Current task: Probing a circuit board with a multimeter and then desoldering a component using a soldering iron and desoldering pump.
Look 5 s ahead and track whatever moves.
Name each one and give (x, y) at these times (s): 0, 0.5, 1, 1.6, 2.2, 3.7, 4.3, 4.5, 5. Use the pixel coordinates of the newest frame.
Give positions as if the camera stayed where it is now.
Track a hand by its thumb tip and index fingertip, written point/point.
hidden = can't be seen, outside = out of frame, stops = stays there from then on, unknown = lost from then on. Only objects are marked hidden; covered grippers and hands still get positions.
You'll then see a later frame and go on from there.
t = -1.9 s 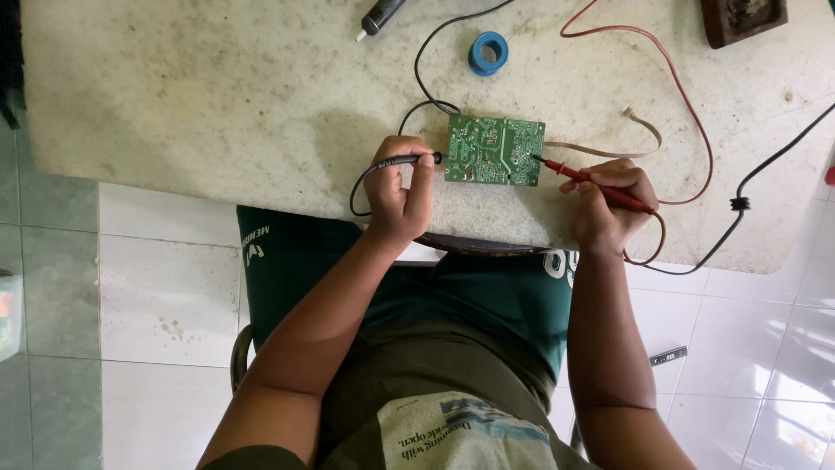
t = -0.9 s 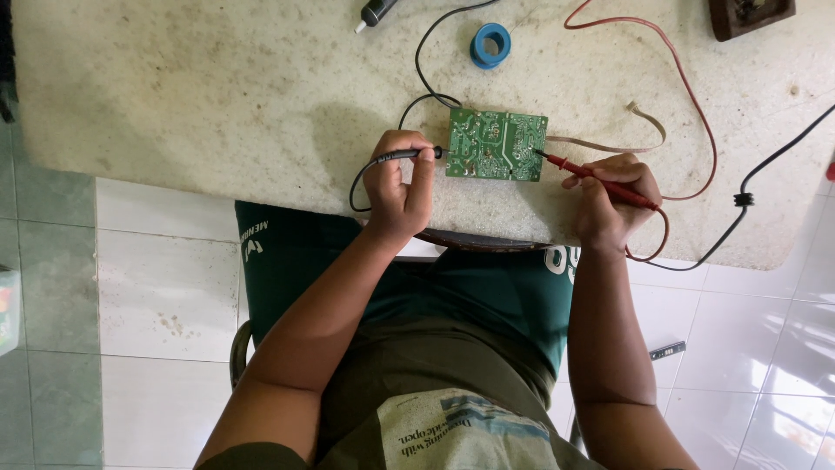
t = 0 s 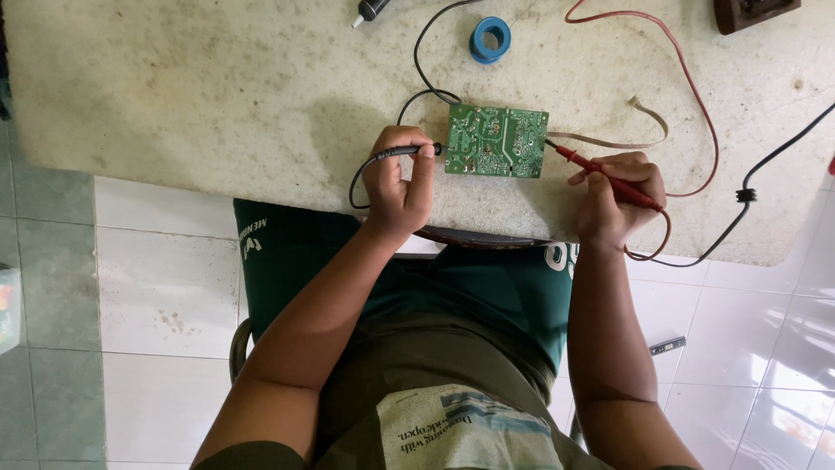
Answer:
red multimeter probe: (608, 179) (594, 168) (593, 168) (593, 167) (594, 168) (601, 174) stops
right hand: (592, 170)/(606, 177) (579, 164)/(594, 166) (578, 163)/(593, 164) (580, 163)/(593, 165) (580, 164)/(593, 164) (582, 169)/(597, 173) stops

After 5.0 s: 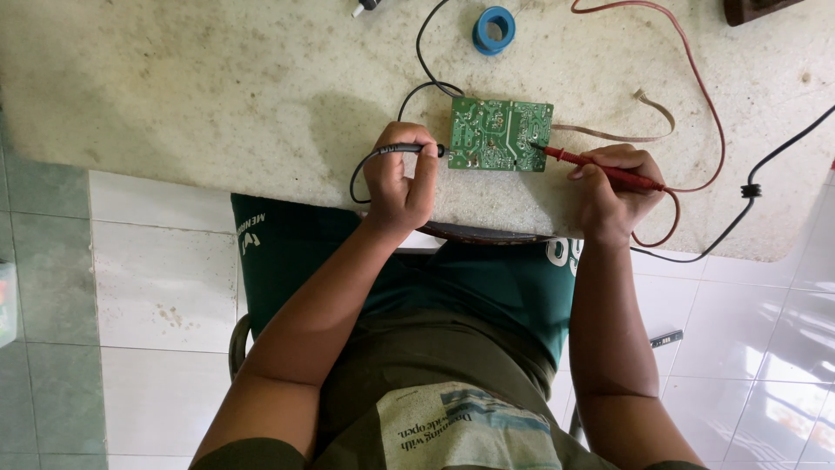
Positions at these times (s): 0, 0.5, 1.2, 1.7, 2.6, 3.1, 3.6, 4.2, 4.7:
black multimeter probe: (414, 148) (413, 138) (417, 137) (386, 121) outside outside stops
red multimeter probe: (603, 168) (603, 168) (603, 169) (601, 168) (610, 169) (620, 170) (613, 163) stops
black desoldering pump: (369, 3) (369, 3) (369, 3) (369, 3) (369, 3) outside hidden (340, 138) (329, 169)
left hand: (429, 143)/(434, 148) (424, 133)/(428, 129) (431, 132)/(434, 127) (392, 121)/(375, 104) outside outside outside (374, 138)/(374, 160) (356, 158)/(366, 160)
right hand: (583, 164)/(598, 166) (585, 164)/(599, 166) (584, 164)/(598, 166) (579, 165)/(598, 166) (597, 168)/(606, 168) (605, 163)/(614, 165) stops

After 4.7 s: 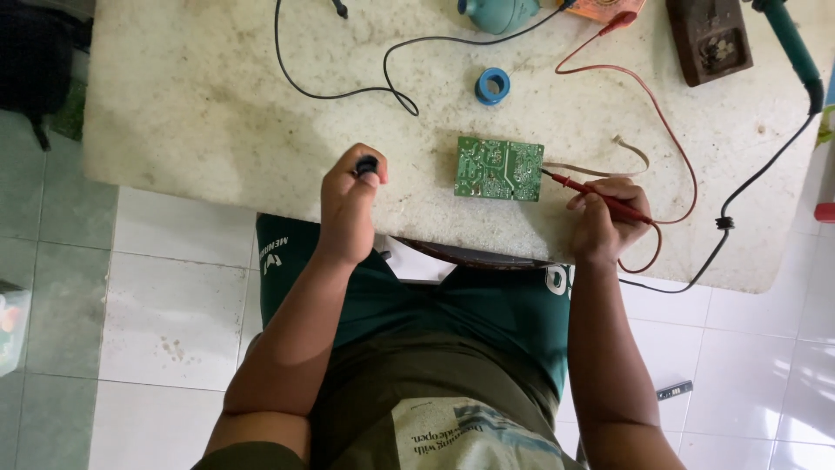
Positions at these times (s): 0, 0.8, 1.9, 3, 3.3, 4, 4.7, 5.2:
red multimeter probe: (599, 196) (649, 155) (630, 93) stops
black desoldering pump: (365, 167) (280, 177) (283, 170) (305, 136) (352, 129) (400, 129) (404, 136) (403, 140)
teal soldering iron: (791, 39) (791, 39) (791, 39) outside (813, 210) (591, 198) (577, 203) (577, 198)
left hand: (377, 178)/(384, 181) (308, 168)/(310, 164) (323, 168)/(319, 166) (323, 155)/(323, 148) (335, 144)/(342, 131) (394, 140)/(398, 133) (403, 150)/(406, 145) (402, 155)/(403, 149)
right hand: (589, 193)/(598, 196) (648, 151)/(665, 153) (612, 174)/(623, 159) (817, 160)/(824, 155) outside (585, 210)/(596, 206) (566, 219)/(580, 215) (561, 217)/(574, 215)

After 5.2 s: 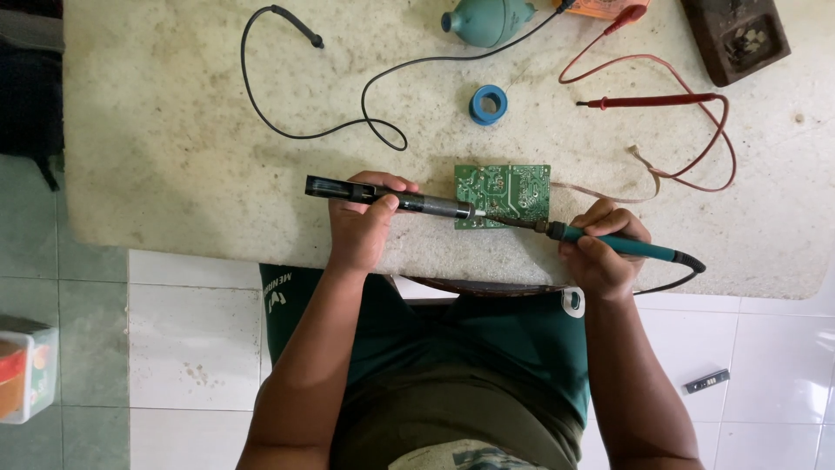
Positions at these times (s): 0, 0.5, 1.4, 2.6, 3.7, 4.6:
black desoldering pump: (390, 198) (388, 200) (329, 224) (373, 265) (395, 265) (356, 245)
teal soldering iron: (592, 239) (591, 238) (608, 227) (608, 225) (630, 228) (648, 235)
left hand: (396, 194)/(397, 186) (400, 196)/(399, 190) (305, 215)/(317, 219) (367, 268)/(367, 235) (391, 278)/(403, 246) (402, 249)/(400, 252)
right hand: (576, 243)/(591, 240) (579, 242)/(593, 239) (607, 231)/(617, 227) (605, 230)/(616, 225) (629, 230)/(635, 226) (647, 240)/(649, 232)

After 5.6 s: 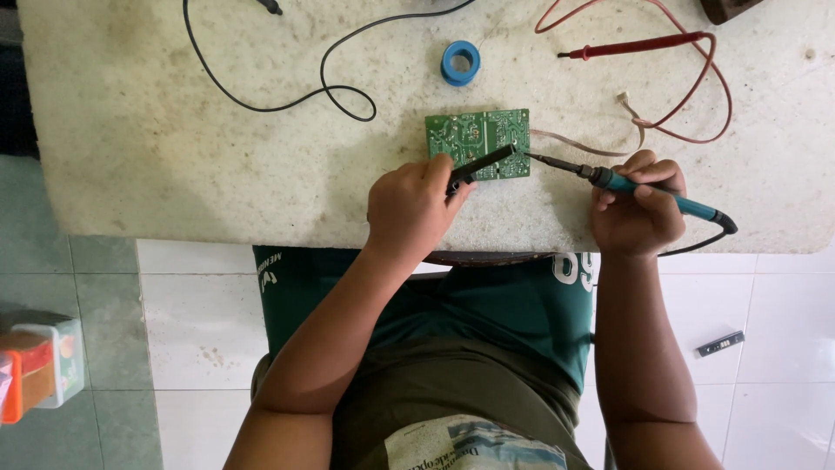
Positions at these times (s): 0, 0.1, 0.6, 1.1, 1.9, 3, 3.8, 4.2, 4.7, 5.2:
black desoldering pump: (462, 174) (451, 166) (377, 146) (404, 137) (415, 160) (421, 161) (422, 157) stops
teal soldering iron: (630, 187) (630, 187) (627, 186) (618, 189) stops
left hand: (463, 186)/(444, 176) (475, 177)/(441, 172) (326, 132)/(393, 152) (386, 123)/(429, 132) (410, 156)/(440, 156) (447, 164)/(446, 153) (450, 158)/(447, 149) stops
right hand: (638, 197)/(639, 187) (637, 196)/(640, 186) (632, 195)/(635, 185) (615, 194)/(620, 189) stops

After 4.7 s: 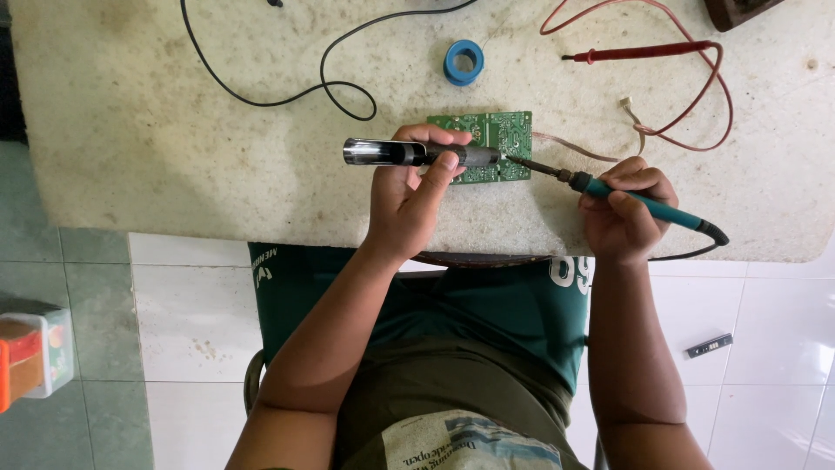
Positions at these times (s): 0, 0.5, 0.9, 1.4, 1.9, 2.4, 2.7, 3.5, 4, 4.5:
black desoldering pump: (423, 154) (426, 155) (429, 156) (367, 166) (330, 239) (376, 241) (371, 213) (285, 205) (353, 133) (370, 140)
teal soldering iron: (612, 195) (613, 193) (612, 194) (613, 194) (614, 192) (614, 191) (615, 192) (588, 171) (583, 210) (581, 205)
left hand: (451, 156)/(448, 143) (455, 157)/(450, 147) (457, 159)/(452, 146) (398, 161)/(403, 156) (281, 291)/(365, 240) (372, 265)/(392, 239) (376, 207)/(362, 185) (319, 205)/(302, 193) (343, 134)/(329, 123) (372, 141)/(362, 128)
right hand: (612, 197)/(616, 192) (613, 198)/(615, 191) (612, 197)/(617, 191) (613, 197)/(617, 192) (614, 195)/(619, 192) (613, 196)/(618, 191) (615, 196)/(621, 191) (584, 176)/(590, 169) (572, 208)/(587, 207) (571, 205)/(584, 201)

